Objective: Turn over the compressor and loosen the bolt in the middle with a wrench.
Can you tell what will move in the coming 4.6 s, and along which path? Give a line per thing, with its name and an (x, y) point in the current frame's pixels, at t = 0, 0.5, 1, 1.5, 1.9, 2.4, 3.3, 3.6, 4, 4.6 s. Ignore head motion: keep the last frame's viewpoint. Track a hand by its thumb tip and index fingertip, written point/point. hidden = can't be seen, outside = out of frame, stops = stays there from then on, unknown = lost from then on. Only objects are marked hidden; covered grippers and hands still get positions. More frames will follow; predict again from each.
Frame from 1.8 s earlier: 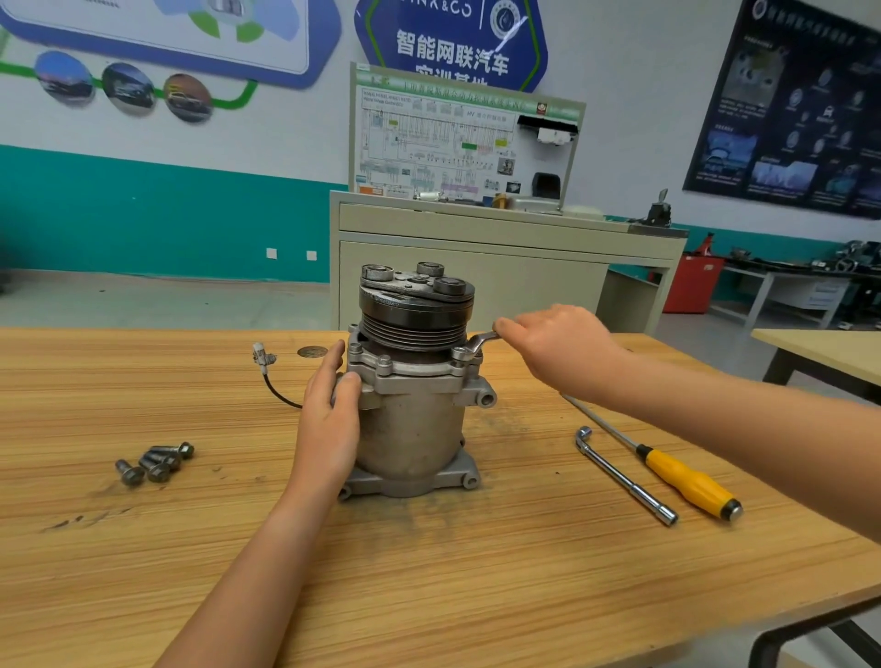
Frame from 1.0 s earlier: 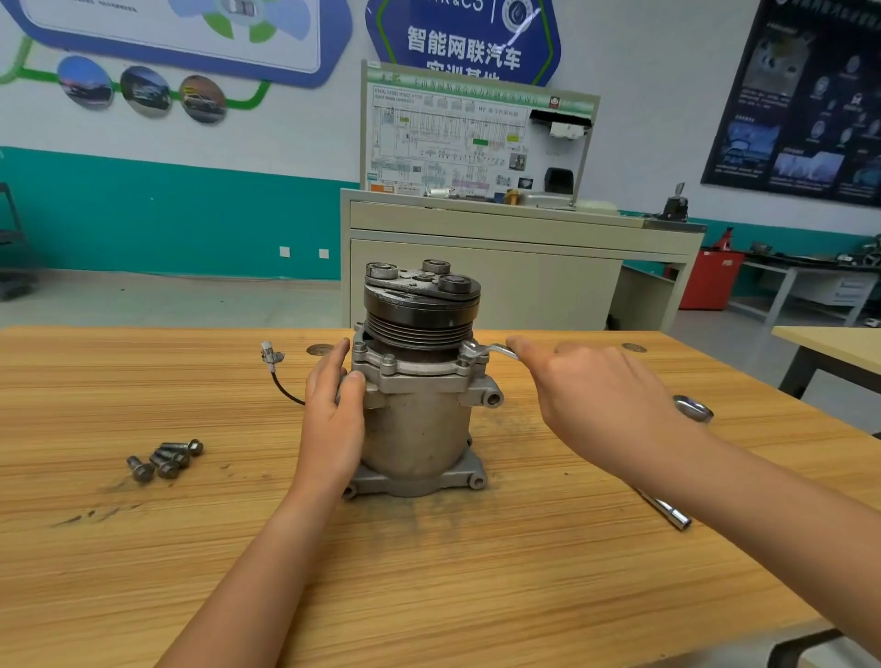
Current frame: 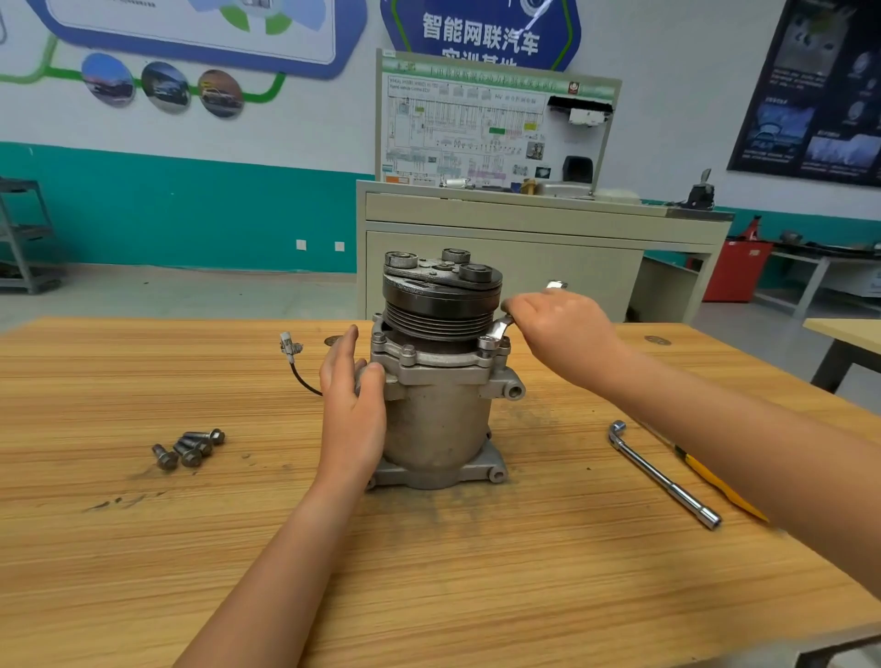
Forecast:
silver offset ring wrench: (505, 321) (532, 345) (519, 344) (515, 323) (603, 249) (523, 347) (508, 306) (533, 325) (519, 342) (520, 326)
right hand: (540, 329)/(522, 319) (562, 355)/(535, 327) (569, 359)/(540, 338) (569, 313)/(532, 306) (577, 265)/(569, 235) (572, 362)/(532, 329) (528, 311)/(506, 293) (541, 345)/(513, 298) (572, 348)/(528, 325) (570, 314)/(523, 301)

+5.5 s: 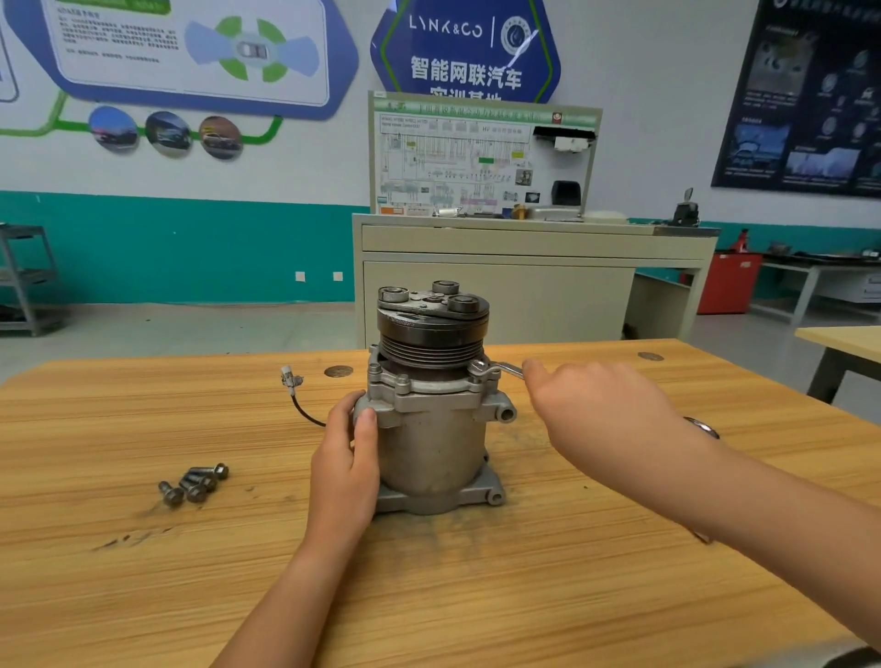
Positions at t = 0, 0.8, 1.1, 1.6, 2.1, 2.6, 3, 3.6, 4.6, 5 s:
silver offset ring wrench: (513, 369) (496, 340) (527, 359) (504, 364) (504, 362) (504, 355) (506, 359) (511, 321) (506, 363) (492, 346)
right hand: (558, 386)/(524, 352) (526, 344)/(505, 329) (557, 378)/(514, 323) (553, 373)/(520, 355) (548, 367)/(504, 323) (539, 351)/(510, 333) (530, 368)/(504, 340) (522, 334)/(509, 312) (548, 368)/(511, 345) (529, 346)/(509, 335)

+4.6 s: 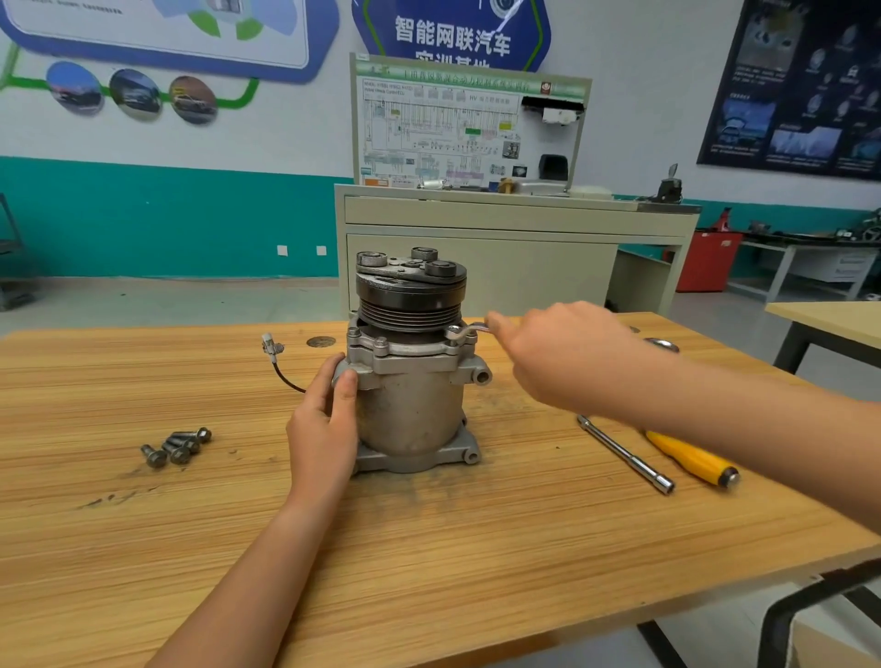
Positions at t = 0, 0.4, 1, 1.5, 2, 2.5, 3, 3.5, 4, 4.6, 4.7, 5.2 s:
silver offset ring wrench: (480, 326) (470, 313) (505, 331) (481, 321) (487, 322) (474, 304) (498, 335) (475, 328) (491, 321) (511, 283) (512, 293) (472, 329)
right hand: (521, 331)/(486, 309) (506, 313)/(486, 302) (514, 334)/(490, 315) (522, 327)/(500, 317) (510, 326)/(480, 297) (489, 303)/(477, 291) (535, 346)/(500, 316) (519, 339)/(498, 340) (540, 317)/(507, 301) (500, 300)/(499, 286) (512, 312)/(510, 296) (515, 327)/(506, 343)

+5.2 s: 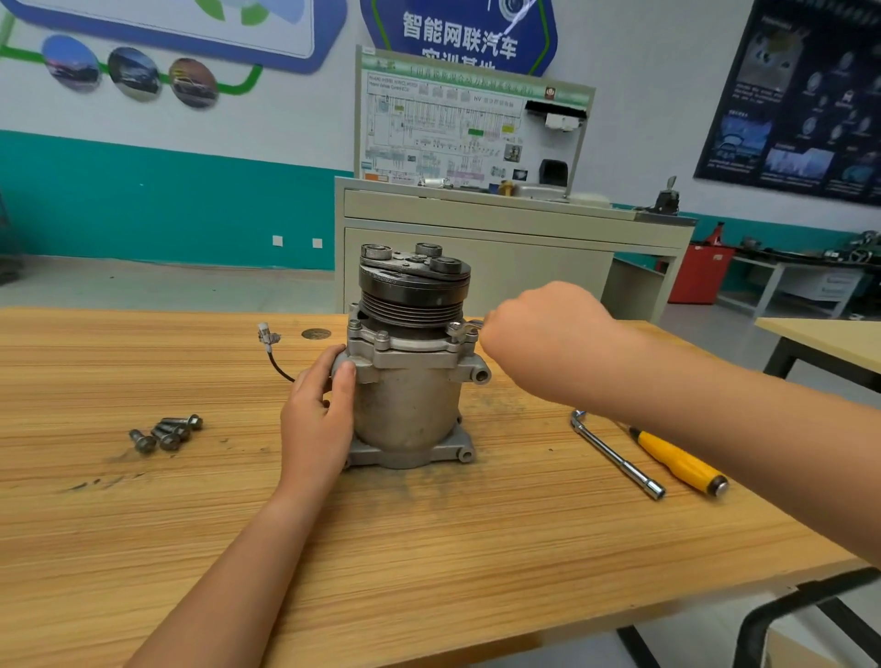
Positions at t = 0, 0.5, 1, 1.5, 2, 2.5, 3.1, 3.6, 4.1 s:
silver offset ring wrench: (476, 326) (492, 311) (544, 267) (495, 327) (482, 322) (488, 323) (489, 318) (511, 270) (487, 327)
right hand: (519, 327)/(510, 342) (533, 304)/(521, 305) (528, 291)/(524, 276) (531, 337)/(517, 339) (526, 340)/(505, 326) (542, 332)/(506, 311) (524, 316)/(498, 302) (505, 291)/(500, 272) (540, 348)/(501, 312)

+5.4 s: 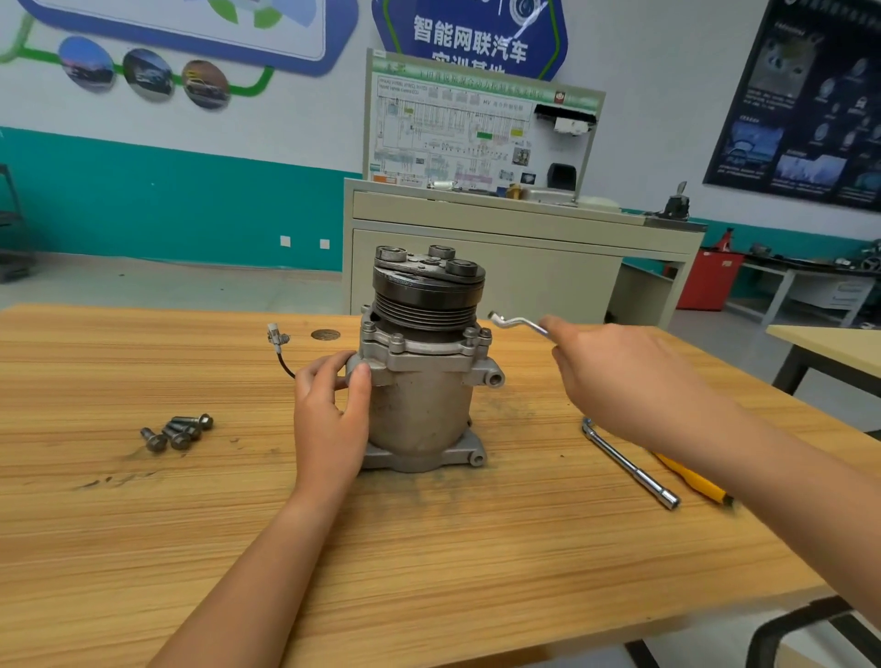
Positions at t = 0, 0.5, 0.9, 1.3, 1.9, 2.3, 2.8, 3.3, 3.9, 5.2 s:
silver offset ring wrench: (535, 326) (492, 326) (492, 307) (549, 252) (489, 330) (493, 318) (482, 311) (559, 362) (522, 369) (500, 375)
left hand: (358, 363)/(355, 346) (357, 362)/(355, 345) (357, 362)/(355, 346) (357, 363)/(355, 345) (357, 363)/(357, 346) (358, 362)/(356, 344) (356, 363)/(354, 342) (471, 332)/(485, 316) (467, 334)/(472, 334) (458, 339)/(453, 336)
right hand: (560, 339)/(534, 313) (535, 334)/(518, 335) (539, 291)/(497, 282) (552, 279)/(543, 252) (538, 358)/(490, 306) (544, 304)/(495, 294) (501, 311)/(486, 301) (544, 368)/(532, 354) (518, 391)/(502, 398) (498, 392)/(495, 418)

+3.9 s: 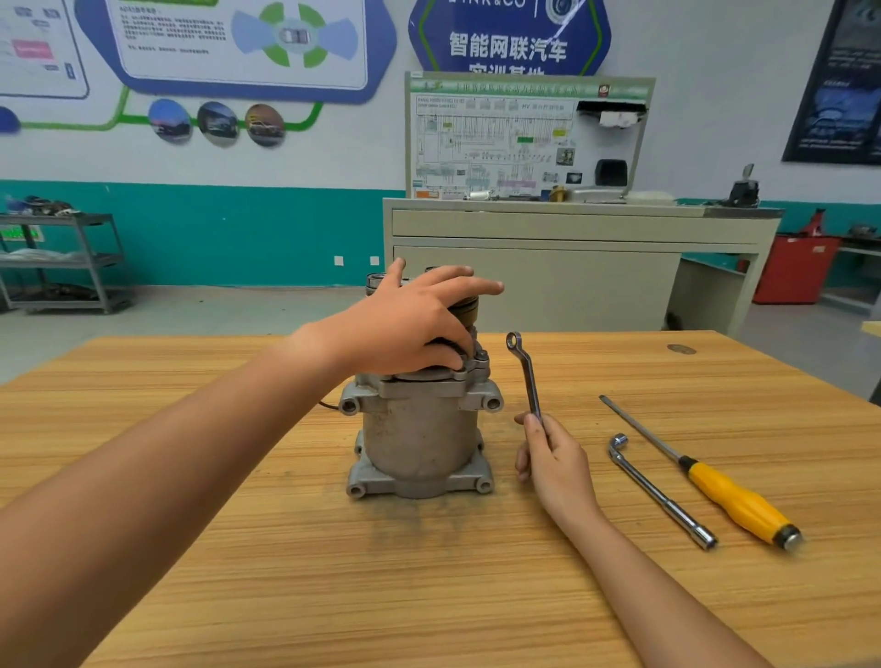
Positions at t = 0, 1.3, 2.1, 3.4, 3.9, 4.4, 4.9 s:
silver offset ring wrench: (531, 390) (505, 396) (509, 364) (521, 355) (503, 352) (494, 331) (533, 337)
left hand: (461, 358)/(468, 356) (450, 363)/(447, 360) (407, 417)/(342, 366) (395, 419)/(346, 373) (394, 419)/(351, 373) (392, 421)/(353, 373) (389, 426)/(352, 374)
right hand: (528, 413)/(509, 420) (504, 415)/(499, 443) (571, 381)/(510, 320) (511, 355)/(491, 325) (513, 366)/(509, 332) (533, 334)/(516, 322) (547, 350)/(542, 345)

